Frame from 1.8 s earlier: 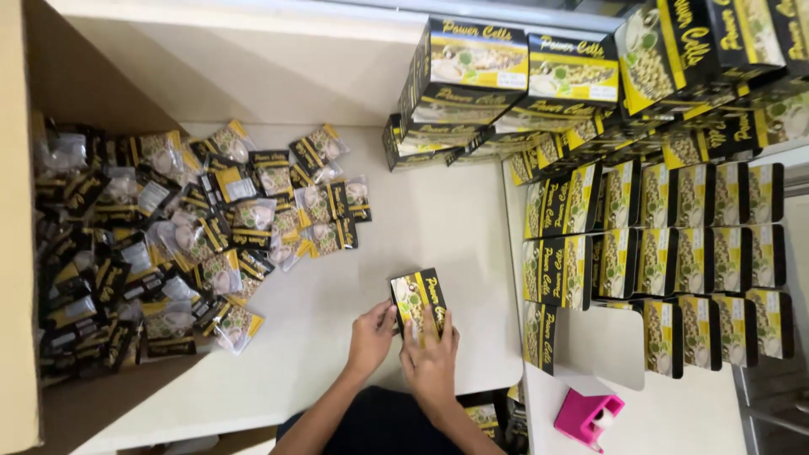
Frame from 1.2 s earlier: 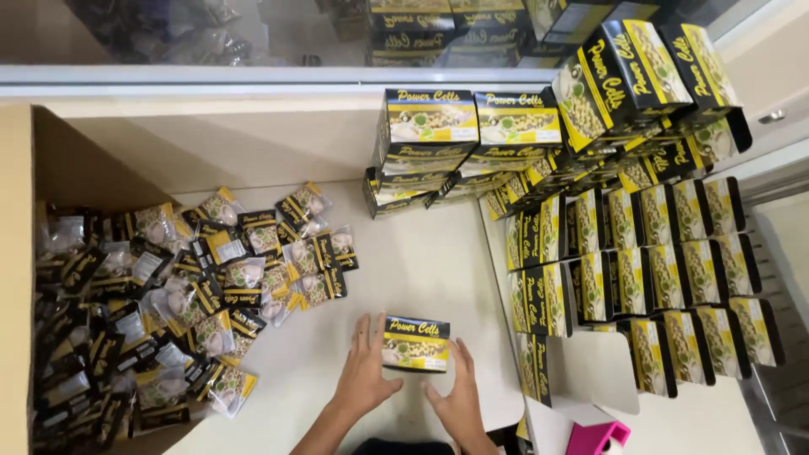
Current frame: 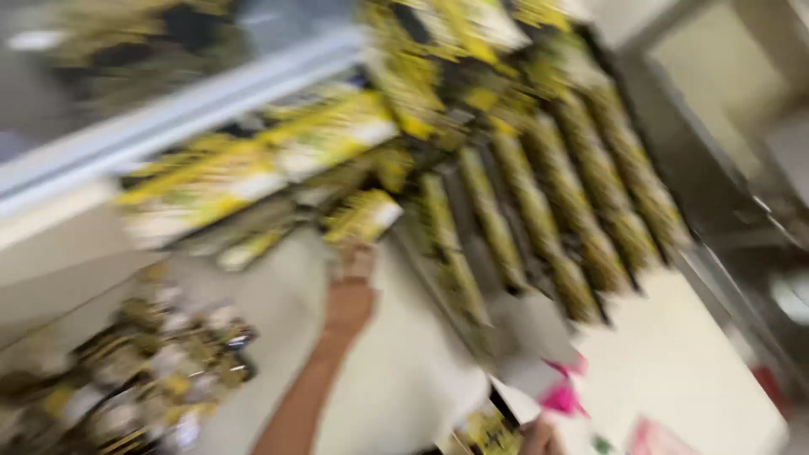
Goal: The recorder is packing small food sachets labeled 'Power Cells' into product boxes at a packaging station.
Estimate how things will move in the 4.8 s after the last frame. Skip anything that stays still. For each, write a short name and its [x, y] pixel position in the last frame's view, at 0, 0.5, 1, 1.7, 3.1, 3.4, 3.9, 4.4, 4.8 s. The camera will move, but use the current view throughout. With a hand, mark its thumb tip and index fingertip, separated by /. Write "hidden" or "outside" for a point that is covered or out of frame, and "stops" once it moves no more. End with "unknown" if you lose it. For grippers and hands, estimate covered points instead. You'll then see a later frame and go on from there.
closed Power Cells box: [363, 219] [319, 228] [352, 245] [347, 237] [339, 216] stops
piece of clear tape: hidden hidden hidden [543, 390] [386, 292] [371, 277] [392, 286] [366, 295] [362, 298]
left hand: [361, 289]/[354, 245] [316, 293]/[308, 267] [346, 305]/[341, 262] [340, 304]/[328, 253] [388, 291]/[379, 286] [364, 269]/[359, 269] [382, 298]/[383, 280] [360, 293]/[357, 294] [359, 293]/[355, 290]
right hand: [521, 423]/[516, 421] [532, 371]/[533, 363] unknown

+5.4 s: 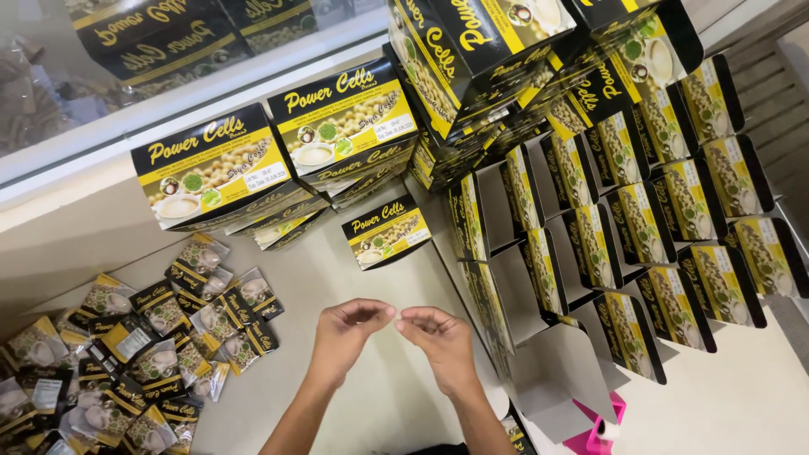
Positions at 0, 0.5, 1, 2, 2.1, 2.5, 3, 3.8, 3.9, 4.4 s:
closed Power Cells box: [387, 233] [387, 233] [387, 233] [393, 220] [394, 222] [410, 226] stops
piece of clear tape: [396, 317] [403, 296] [391, 254] hidden hidden hidden hidden hidden hidden hidden
piece of clear tape: hidden hidden hidden hidden hidden hidden outside outside outside [463, 431]
left hand: [389, 314]/[389, 311] [400, 292]/[397, 289] [391, 251]/[390, 248] [391, 256]/[385, 244] [382, 256]/[376, 239] [427, 355]/[415, 345] outside outside outside outside
right hand: [400, 327]/[402, 316] [402, 301]/[400, 295] [394, 261]/[391, 258] [427, 438]/[429, 436] outside outside outside outside outside [466, 419]/[466, 409]

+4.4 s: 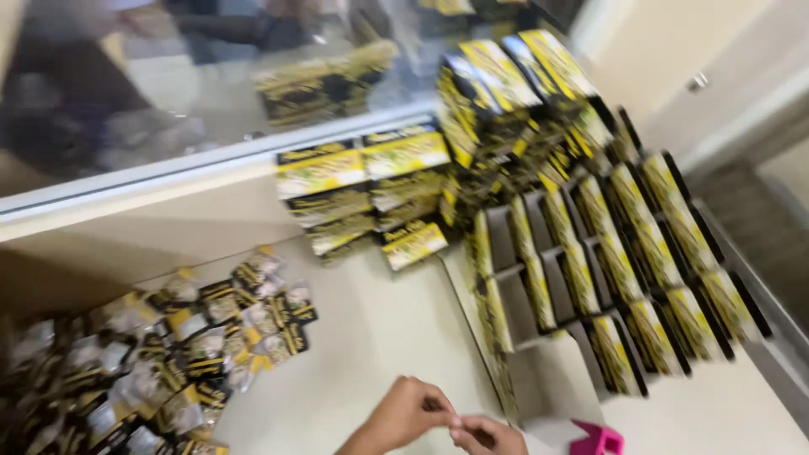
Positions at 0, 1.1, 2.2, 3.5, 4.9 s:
piece of clear tape: [456, 421] [311, 169] hidden hidden hidden
bunch of Power Cells sachets: [196, 348] [196, 348] [210, 363] [315, 388] [306, 386]
left hand: [456, 422]/[452, 419] [307, 159]/[299, 157] [210, 387]/[139, 392] [205, 394]/[193, 393] [198, 407]/[152, 412]
right hand: [459, 431]/[459, 424] [314, 176]/[333, 179] unknown

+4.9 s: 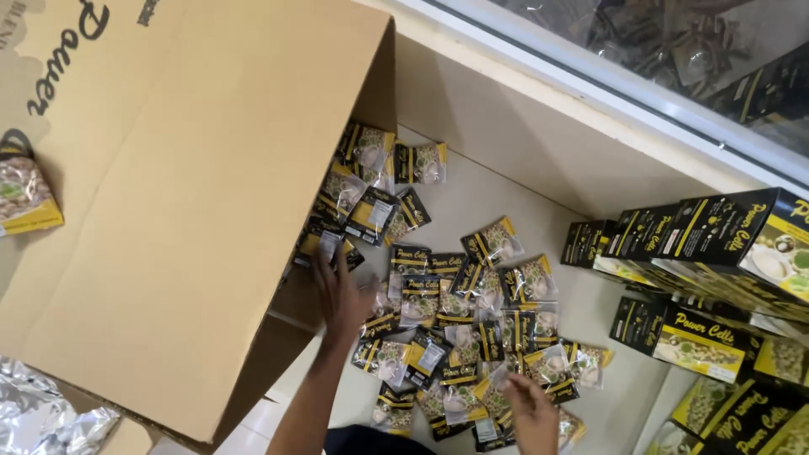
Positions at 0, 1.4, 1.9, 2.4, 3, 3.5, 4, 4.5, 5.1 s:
bunch of Power Cells sachets: [455, 329] [461, 331] [426, 329] [422, 288] [438, 308] [417, 287] stops
left hand: [376, 280]/[344, 256] [370, 267]/[371, 260] unknown
right hand: [508, 390]/[512, 378] [511, 412]/[513, 402] outside outside outside [562, 396]/[576, 385] outside outside outside

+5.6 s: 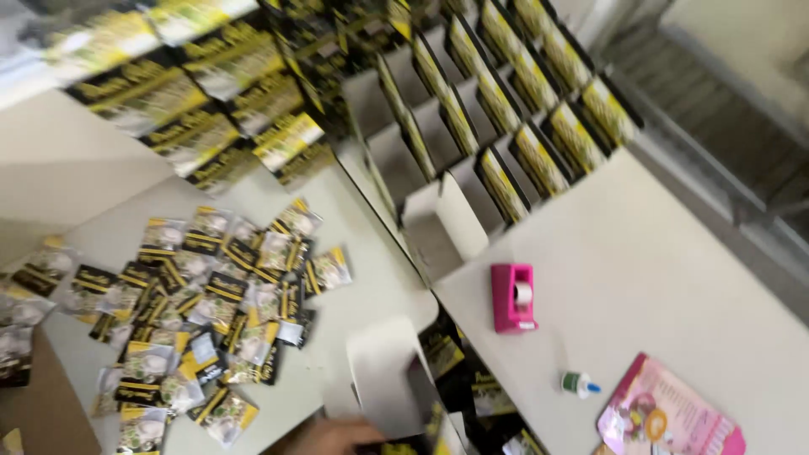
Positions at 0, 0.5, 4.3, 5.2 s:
open Power Cells box: [398, 392] [335, 186] [260, 187] [260, 187]
open Power Cells box: [459, 384] [407, 357] hidden [364, 265]
open Power Cells box: hidden hidden [77, 250] [320, 190]
left hand: [371, 448]/[384, 431] [332, 232]/[348, 219] [176, 312]/[176, 285] [314, 270]/[318, 263]

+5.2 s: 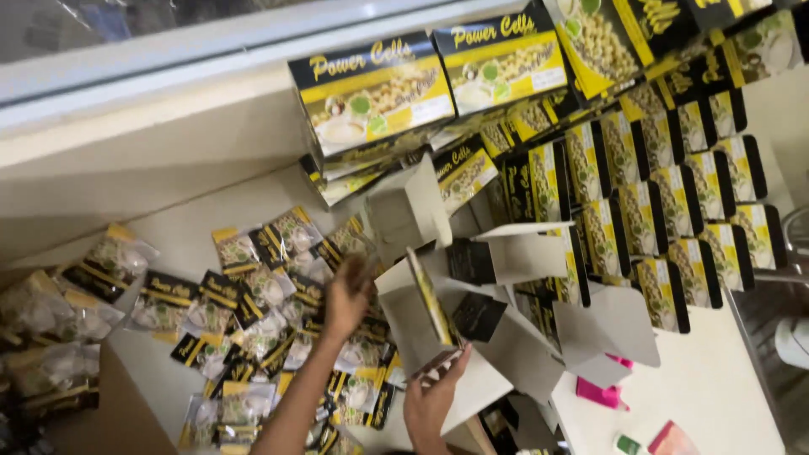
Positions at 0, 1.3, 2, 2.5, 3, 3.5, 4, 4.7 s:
bunch of Power Cells sachets: [278, 329] [278, 329] [251, 340] [227, 346] [215, 365] stops
open Power Cells box: [423, 322] [429, 302] [429, 302] [429, 302] [380, 305] [371, 310] [373, 333] [377, 320]
single Power Cells sachet: hidden [328, 404] [374, 398] [348, 387] [348, 387] [343, 416] [361, 433] [361, 433]
left hand: [374, 285]/[379, 277] outside [277, 424]/[241, 413] [247, 431]/[239, 412] [307, 440]/[279, 399] [315, 440]/[257, 408] [301, 350]/[307, 336] [301, 353]/[298, 340]
right hand: [418, 374]/[476, 352] [368, 434]/[356, 413] [387, 413]/[392, 399] [360, 407]/[363, 375] [391, 346]/[373, 339] [351, 425]/[348, 396] [427, 301]/[424, 290] [433, 322]/[433, 309]

